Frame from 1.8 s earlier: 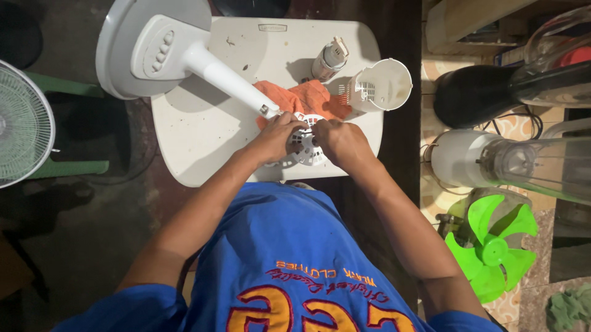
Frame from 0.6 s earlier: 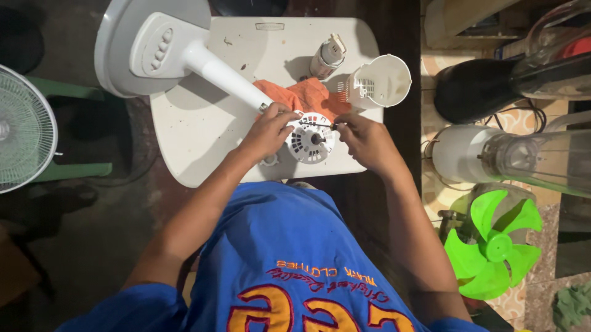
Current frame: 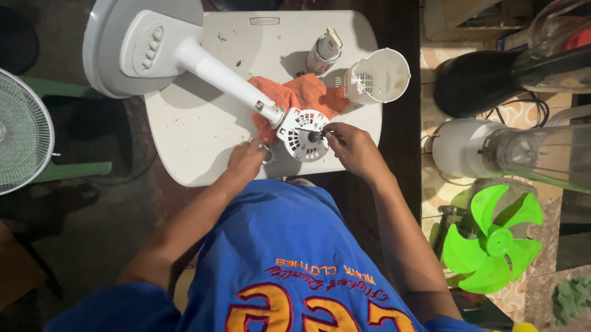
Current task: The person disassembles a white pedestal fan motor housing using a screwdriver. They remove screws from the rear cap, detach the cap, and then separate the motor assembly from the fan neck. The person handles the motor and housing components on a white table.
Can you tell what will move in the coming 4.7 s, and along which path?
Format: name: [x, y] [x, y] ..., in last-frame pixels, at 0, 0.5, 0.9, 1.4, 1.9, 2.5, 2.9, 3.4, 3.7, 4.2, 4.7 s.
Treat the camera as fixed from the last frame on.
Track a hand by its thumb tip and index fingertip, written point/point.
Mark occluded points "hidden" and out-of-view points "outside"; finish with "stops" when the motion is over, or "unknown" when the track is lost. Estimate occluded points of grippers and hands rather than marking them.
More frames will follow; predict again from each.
screwdriver with yellow and black handle: [322, 133] [324, 133] [339, 128] [352, 157] [338, 162] [336, 157] [346, 158] [367, 159] [370, 158] [371, 156] [377, 144]
left hand: [256, 155]/[261, 151] [261, 159]/[265, 155] [274, 146]/[272, 137] [297, 152]/[299, 153] [295, 146]/[304, 149] [300, 144]/[308, 144] [308, 141]/[315, 143] [328, 140]/[333, 141] [334, 138]/[339, 140] [334, 136]/[339, 141] [338, 134]/[342, 138]
right hand: [327, 137]/[326, 130] [330, 137]/[328, 130] [346, 133]/[344, 126] [361, 163]/[357, 156] [346, 166]/[342, 158] [346, 172]/[340, 157] [352, 171]/[350, 154] [373, 169]/[373, 157] [375, 168]/[375, 156] [376, 166]/[375, 154] [383, 152]/[379, 143]

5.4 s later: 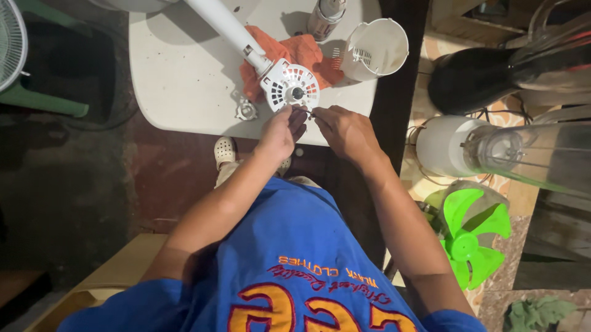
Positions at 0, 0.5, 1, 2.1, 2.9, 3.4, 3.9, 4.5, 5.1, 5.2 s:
white pedestal fan body with round base: [208, 9] [208, 9] [208, 9] [208, 9] [208, 9] [208, 9] outside outside outside outside
screwdriver with yellow and black handle: [312, 114] [312, 112] hidden hidden hidden hidden hidden [293, 97] [301, 92] [301, 92]
left hand: [288, 107]/[295, 107] [293, 112]/[300, 110] [283, 118]/[293, 101] [287, 108]/[291, 97] [281, 102]/[288, 93] [276, 96]/[282, 91] [265, 81]/[273, 69] [275, 74]/[282, 54] [278, 87]/[284, 51] [281, 82]/[286, 50]
right hand: [318, 122]/[314, 112] [318, 119]/[316, 110] [315, 118]/[307, 110] [307, 109]/[305, 96] [299, 101]/[303, 101] [297, 106]/[295, 104] [293, 104]/[294, 103] [301, 105]/[300, 101] [305, 101]/[307, 93] [305, 101]/[307, 93]

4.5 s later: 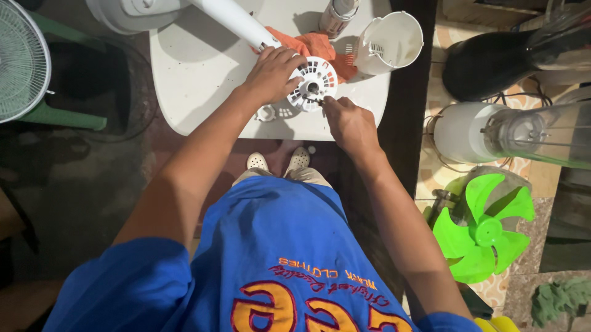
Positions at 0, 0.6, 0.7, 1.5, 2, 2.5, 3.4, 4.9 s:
left hand: [298, 82]/[304, 61] [301, 94]/[305, 58] [304, 89]/[306, 58] [305, 88]/[308, 55] [306, 96]/[307, 54] stops

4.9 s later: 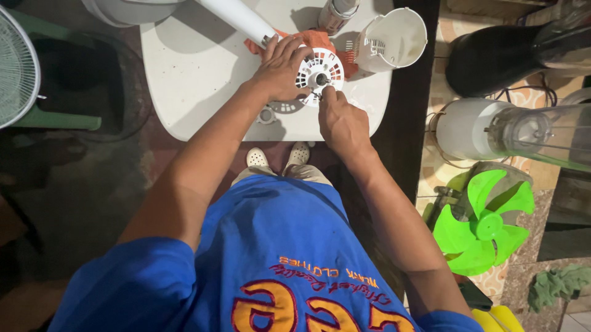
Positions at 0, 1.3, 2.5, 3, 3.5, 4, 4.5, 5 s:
white pedestal fan body with round base: [217, 6] [216, 6] [218, 7] [217, 5] [216, 4] [223, 3] [228, 12] [234, 17]
right hand: [322, 103]/[328, 100] [322, 97]/[331, 92] [325, 93]/[338, 100] [317, 94]/[329, 95] [322, 92]/[335, 96] [329, 99]/[336, 90] [322, 100]/[332, 88] [318, 105]/[322, 100]

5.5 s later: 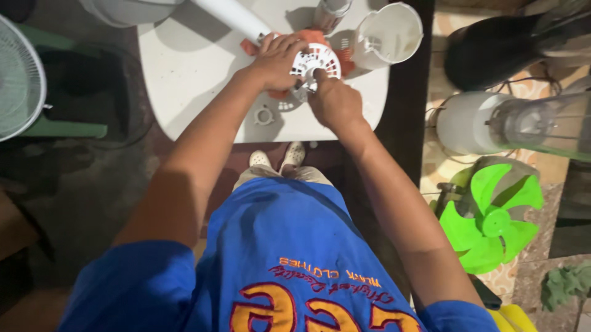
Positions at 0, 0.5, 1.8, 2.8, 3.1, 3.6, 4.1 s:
white pedestal fan body with round base: [218, 6] outside outside outside outside stops
left hand: [302, 81]/[306, 43] [301, 85]/[306, 51] [279, 87]/[290, 51] [279, 81]/[295, 47] [276, 81]/[295, 48] stops
right hand: [313, 93]/[319, 83] [327, 100]/[326, 102] [292, 99]/[302, 106] [289, 95]/[294, 95] [281, 87]/[296, 88] [295, 101]/[293, 96] [292, 97]/[296, 96]

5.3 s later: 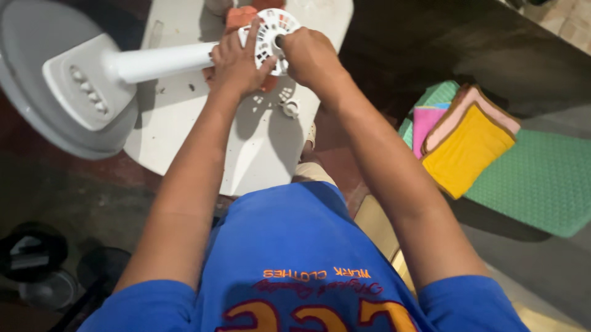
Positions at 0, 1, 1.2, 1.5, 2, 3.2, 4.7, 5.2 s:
white pedestal fan body with round base: [143, 65] [131, 61] [125, 54] [127, 57] [153, 93] [164, 89] [164, 89] hidden
screwdriver with yellow and black handle: hidden [293, 54] [293, 52] [280, 65] [289, 52] [275, 85] [273, 244] hidden
left hand: [275, 62]/[255, 19] [251, 96]/[232, 15] [195, 68]/[182, 27] [177, 71]/[177, 46] [200, 90]/[193, 57] [250, 72]/[251, 72] [349, 230]/[352, 223] [444, 265]/[449, 260]
right hand: [294, 56]/[287, 50] [289, 63]/[294, 68] [290, 61]/[294, 65] [288, 63]/[291, 64] [305, 52]/[303, 52] [282, 88]/[283, 82] [363, 242]/[359, 233] [416, 259]/[415, 254]

